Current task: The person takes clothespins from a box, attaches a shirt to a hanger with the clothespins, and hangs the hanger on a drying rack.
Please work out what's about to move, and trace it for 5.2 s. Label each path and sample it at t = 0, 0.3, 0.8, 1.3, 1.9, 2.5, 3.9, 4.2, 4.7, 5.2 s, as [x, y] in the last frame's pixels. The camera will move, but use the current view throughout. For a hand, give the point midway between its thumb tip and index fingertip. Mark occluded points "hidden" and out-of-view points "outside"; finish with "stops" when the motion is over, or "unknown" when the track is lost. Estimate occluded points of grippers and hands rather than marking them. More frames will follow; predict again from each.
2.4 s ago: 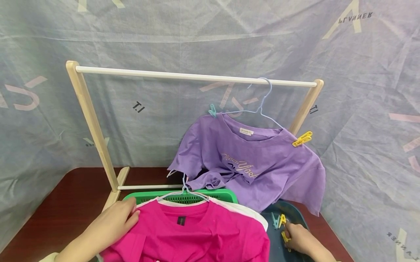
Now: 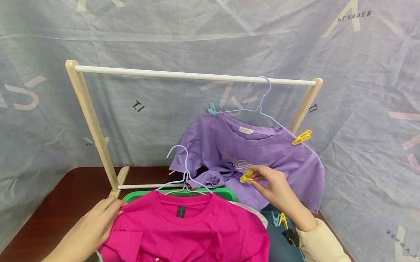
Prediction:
yellow clothespin: [247, 176] [232, 173] [199, 171] [169, 175] [144, 188] [142, 196] stops
right hand: [249, 178] [234, 175] [198, 173] [169, 177] [146, 188] [144, 193] [161, 179] [185, 175] [224, 174] [253, 184]

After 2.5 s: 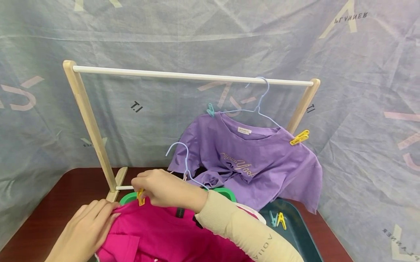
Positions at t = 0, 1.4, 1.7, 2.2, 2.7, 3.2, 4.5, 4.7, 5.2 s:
right hand: [143, 194] [160, 180] [184, 176] [223, 175] [252, 184] [265, 202] [266, 226] [264, 226] [259, 223]

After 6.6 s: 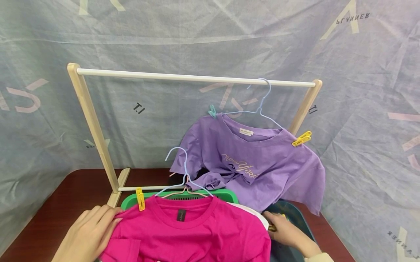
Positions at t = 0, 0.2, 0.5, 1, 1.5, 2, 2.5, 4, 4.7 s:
yellow clothespin: [272, 228] [272, 226] [273, 218] [270, 198] [257, 192] [245, 195] [237, 202] [233, 206] [234, 206]
right hand: [266, 229] [269, 227] [271, 219] [271, 200] [257, 193] [248, 200] [239, 205] [233, 204] [244, 220]

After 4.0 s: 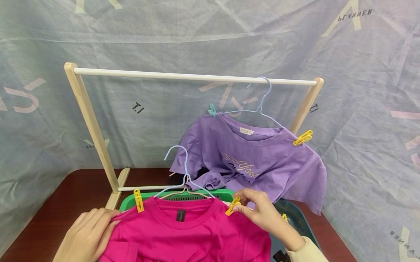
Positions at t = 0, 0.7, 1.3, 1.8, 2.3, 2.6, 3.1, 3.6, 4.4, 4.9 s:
magenta T-shirt on a blue hanger: [186, 233] [186, 233] [186, 234] [188, 231] [193, 217] [200, 202] [212, 182] [219, 173] [220, 186] [216, 190]
yellow clothespin: [138, 201] [138, 201] [138, 202] [136, 195] [138, 169] [144, 148] [161, 111] [178, 100] [184, 116] [181, 122]
yellow clothespin: [233, 206] [234, 206] [234, 207] [240, 200] [255, 178] [268, 160] [284, 128] [286, 117] [281, 135] [273, 145]
left hand: [118, 220] [119, 220] [118, 221] [116, 214] [118, 186] [125, 164] [141, 128] [160, 114] [169, 128] [168, 133]
right hand: [233, 204] [244, 221] [251, 223] [261, 216] [277, 193] [289, 176] [305, 146] [309, 133] [302, 152] [293, 163]

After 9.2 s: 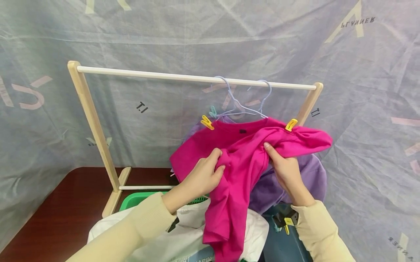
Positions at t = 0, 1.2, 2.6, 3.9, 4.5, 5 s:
magenta T-shirt on a blue hanger: [238, 167] [231, 173] stops
yellow clothespin: [291, 124] [283, 138] [280, 145] stops
white T-shirt on a pink hanger: [178, 239] [178, 239] [178, 239] [174, 231] [175, 229] [173, 226]
left hand: [223, 165] [197, 179] [137, 208] [120, 216] [117, 216] [114, 211]
right hand: [271, 144] [263, 183] [281, 210] [277, 220] [275, 224] [276, 218]

